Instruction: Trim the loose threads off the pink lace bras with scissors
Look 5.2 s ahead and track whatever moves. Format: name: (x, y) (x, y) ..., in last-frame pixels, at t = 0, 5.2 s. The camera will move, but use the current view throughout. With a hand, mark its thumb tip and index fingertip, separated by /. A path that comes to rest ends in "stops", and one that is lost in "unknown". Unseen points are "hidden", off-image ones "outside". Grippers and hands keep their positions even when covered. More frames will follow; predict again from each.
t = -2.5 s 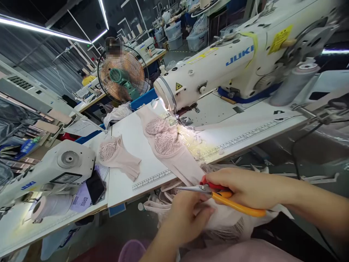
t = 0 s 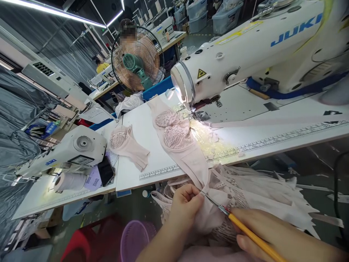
pink lace bra: (214, 215) outside
left hand: (209, 195)/(199, 201) outside/(269, 241)

